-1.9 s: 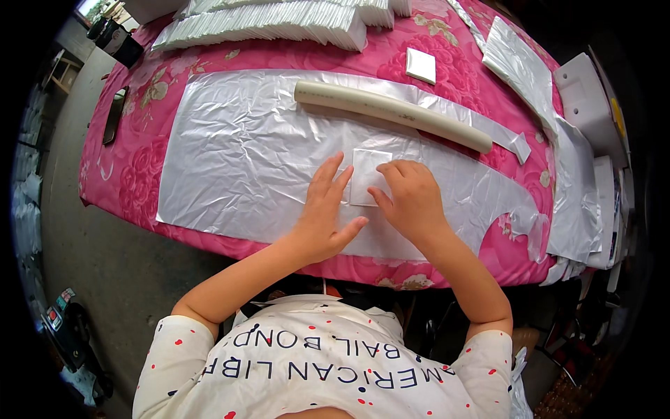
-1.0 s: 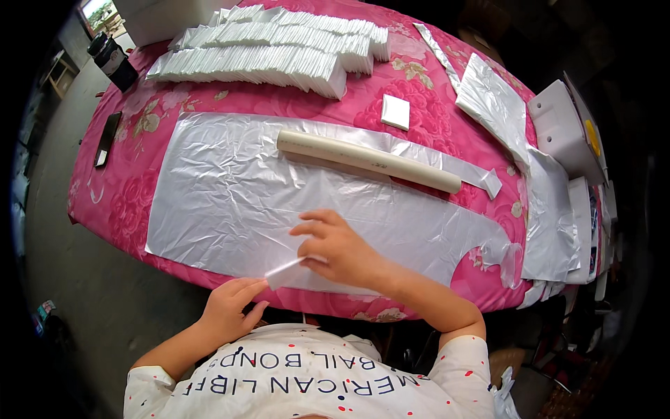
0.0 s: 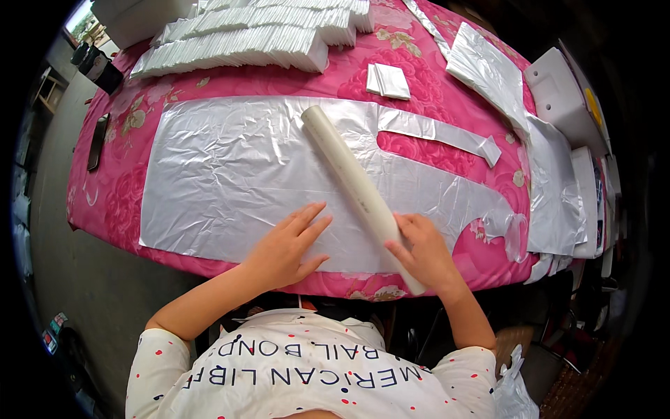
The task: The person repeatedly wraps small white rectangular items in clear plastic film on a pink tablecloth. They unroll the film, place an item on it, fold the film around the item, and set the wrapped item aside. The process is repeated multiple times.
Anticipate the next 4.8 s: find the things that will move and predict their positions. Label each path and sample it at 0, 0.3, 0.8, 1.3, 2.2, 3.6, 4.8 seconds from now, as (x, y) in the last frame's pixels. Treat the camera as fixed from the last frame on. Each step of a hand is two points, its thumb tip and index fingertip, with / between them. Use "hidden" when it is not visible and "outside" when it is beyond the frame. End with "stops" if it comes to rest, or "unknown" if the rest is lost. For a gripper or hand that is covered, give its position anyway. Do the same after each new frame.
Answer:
cream plastic pipe: (361, 194) (366, 214) (370, 217) (372, 214) (368, 219) (364, 213) (364, 213)
translucent white plastic bag: (304, 178) (304, 178) (304, 178) (313, 178) (294, 190) (296, 179) (269, 177)
left hand: (321, 259)/(330, 221) (370, 253)/(379, 205) (374, 253)/(384, 207) (375, 253)/(387, 208) (221, 192)/(227, 181) (346, 224)/(350, 186) (347, 210)/(352, 173)
right hand: (389, 245)/(395, 213) (428, 231)/(439, 203) (460, 222)/(472, 199) (489, 207)/(493, 197) (354, 287)/(373, 263) (419, 111)/(406, 107) (270, 217)/(266, 173)

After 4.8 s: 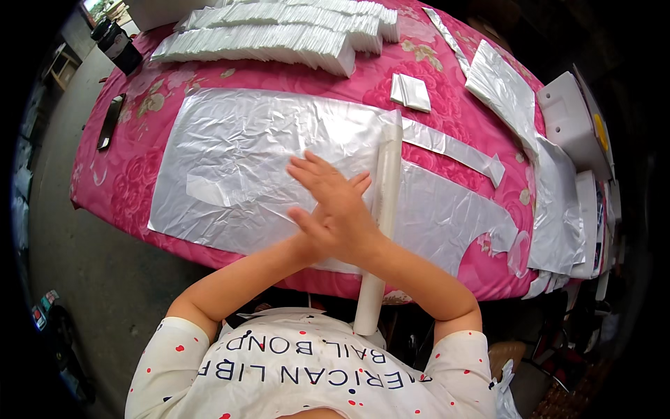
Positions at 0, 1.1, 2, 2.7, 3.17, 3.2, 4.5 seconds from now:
cream plastic pipe: (383, 215) (219, 191) (247, 147) (328, 154) (300, 241) (300, 241) (337, 249)
translucent white plastic bag: (288, 173) (231, 168) (269, 98) (350, 113) (323, 222) (322, 223) (376, 203)
left hand: (370, 215)/(377, 179) (150, 231)/(165, 218) (251, 253)/(258, 224) (296, 228)/(295, 210) (260, 297)/(272, 292) (259, 298)/(271, 294) (290, 258)/(309, 233)
right hand: (297, 213)/(299, 169) (233, 215)/(222, 188) (217, 123)/(238, 101) (294, 174)/(308, 153) (404, 145)/(400, 143) (401, 147)/(397, 147) (428, 145)/(424, 149)

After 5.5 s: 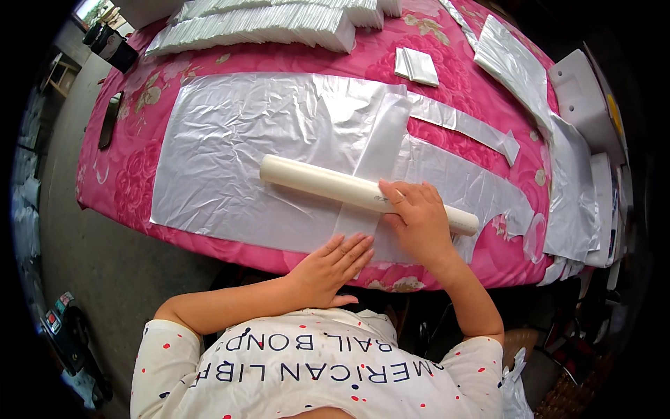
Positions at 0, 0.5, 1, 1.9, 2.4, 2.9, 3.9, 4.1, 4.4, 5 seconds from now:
cream plastic pipe: (368, 194) (423, 155) (390, 146) (399, 115) stops
translucent white plastic bag: (375, 168) (371, 179) (371, 190) (368, 199) (374, 172) (376, 169) (375, 179) (359, 221) (358, 223) (359, 199)
left hand: (358, 300)/(368, 250) (347, 284)/(377, 249) (353, 280)/(381, 262) (341, 260)/(365, 230) (350, 205)/(350, 175) (369, 247)/(368, 197) (347, 228)/(352, 222) (338, 267)/(348, 251) (334, 258)/(354, 237) (341, 209)/(334, 164)
right hand: (394, 213)/(388, 181) (456, 202)/(459, 170) (415, 163)/(403, 133) (379, 239)/(368, 222) (385, 198)/(384, 201) (380, 199)/(388, 201) (394, 201)/(379, 186) (377, 242)/(366, 228) (377, 245)/(367, 232) (373, 204)/(379, 214)

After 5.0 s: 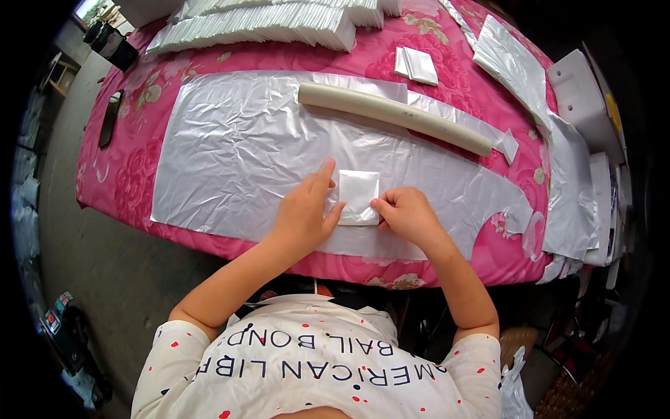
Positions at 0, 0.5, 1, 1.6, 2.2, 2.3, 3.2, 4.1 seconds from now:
cream plastic pipe: (398, 113) (398, 113) (398, 113) (398, 113) (398, 113) (398, 113) (383, 204) (385, 205)
translucent white plastic bag: (359, 197) (364, 198) (328, 222) (282, 251) (427, 72) (428, 70) hidden hidden
left hand: (341, 207)/(334, 162) (377, 239)/(365, 173) (300, 276)/(312, 264) (271, 284)/(276, 278) (260, 270)/(277, 255) (264, 270)/(281, 254) (384, 237)/(398, 191) (392, 235)/(402, 194)
right hand: (373, 202)/(379, 212) (372, 210)/(379, 214) (322, 203)/(331, 160) (293, 244)/(287, 237) (431, 82)/(444, 76) (426, 102)/(434, 88) (512, 222)/(524, 210) (518, 218)/(523, 209)

